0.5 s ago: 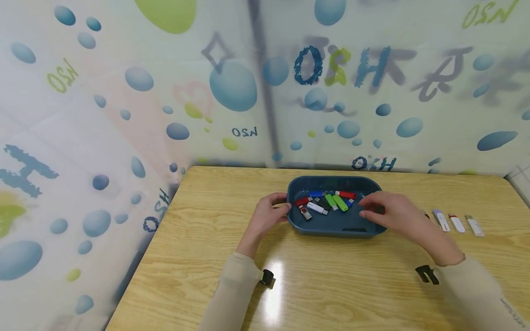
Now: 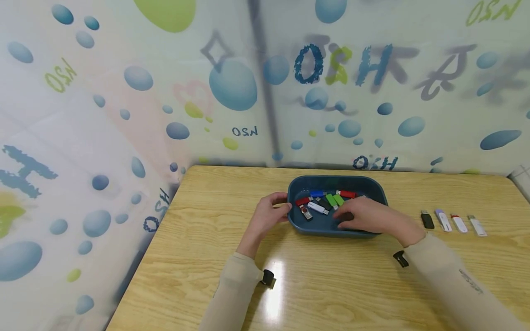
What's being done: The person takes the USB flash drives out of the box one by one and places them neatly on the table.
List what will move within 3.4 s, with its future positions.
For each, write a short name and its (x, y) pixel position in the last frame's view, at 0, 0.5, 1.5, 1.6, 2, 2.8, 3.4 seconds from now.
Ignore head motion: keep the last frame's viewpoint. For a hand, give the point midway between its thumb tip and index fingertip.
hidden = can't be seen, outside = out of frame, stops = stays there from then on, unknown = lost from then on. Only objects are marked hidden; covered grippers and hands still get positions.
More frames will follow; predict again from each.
long black USB flash drive: (354, 230) hidden hidden (353, 227) (349, 222) (352, 211) (384, 207)
right hand: (331, 224) (329, 229) (347, 228) (347, 227) (343, 222) (347, 214) (376, 210)

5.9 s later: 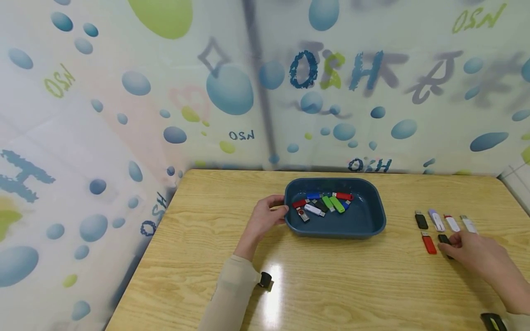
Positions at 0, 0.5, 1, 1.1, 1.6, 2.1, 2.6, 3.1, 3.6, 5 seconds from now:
dark red and silver swivel USB flash drive: (302, 214) (302, 214) (302, 214) (302, 214) (302, 214) (302, 214) (302, 214) (300, 212) (300, 211) (325, 203)

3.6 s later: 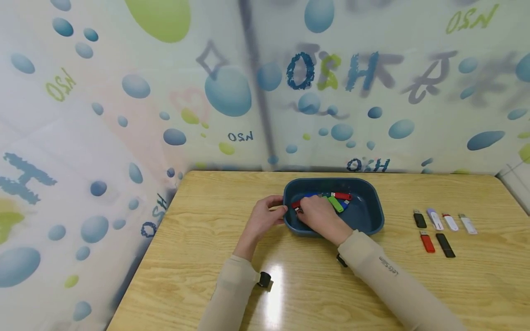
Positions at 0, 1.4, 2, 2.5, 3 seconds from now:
dark red and silver swivel USB flash drive: (299, 211) (323, 202) (348, 203) (375, 207) (416, 210)
right hand: (297, 216) (317, 208) (343, 208) (370, 213) (411, 217)

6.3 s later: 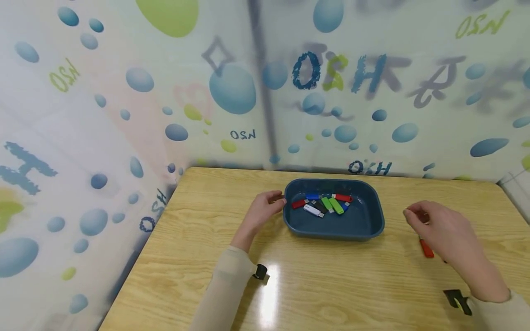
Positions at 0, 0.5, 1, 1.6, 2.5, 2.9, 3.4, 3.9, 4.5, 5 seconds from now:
black USB flash drive with metal plug: (320, 207) (320, 207) (320, 207) (314, 205) (315, 205) (324, 201) (346, 200) (386, 205) (434, 209) (462, 221)
right hand: (401, 214) (339, 206) (315, 204) (312, 204) (316, 207) (319, 206) (339, 202) (375, 207) (426, 215) (456, 224)

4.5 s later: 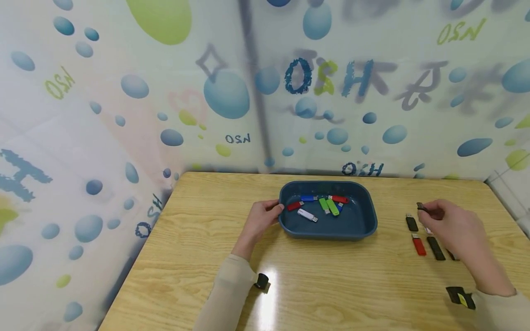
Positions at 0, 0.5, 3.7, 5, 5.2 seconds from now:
black USB flash drive with metal plug: (424, 208) (451, 219) (470, 251) stops
right hand: (416, 213) (445, 222) (475, 235) (380, 209) (367, 208)

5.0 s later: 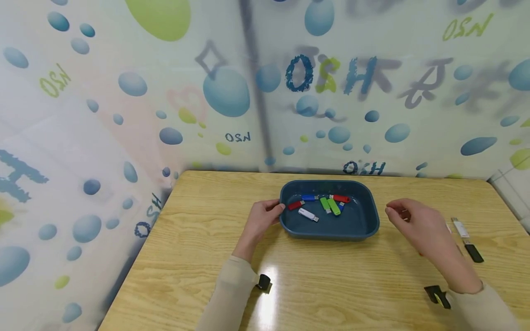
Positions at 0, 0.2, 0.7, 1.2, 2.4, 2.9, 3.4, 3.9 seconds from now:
small blue USB flash drive: (341, 206) (341, 206) (341, 206) (341, 206) (339, 205) (344, 204) (359, 202) (389, 200)
right hand: (382, 209) (369, 208) (347, 203) (343, 207) (338, 211) (338, 207) (352, 204) (381, 203)

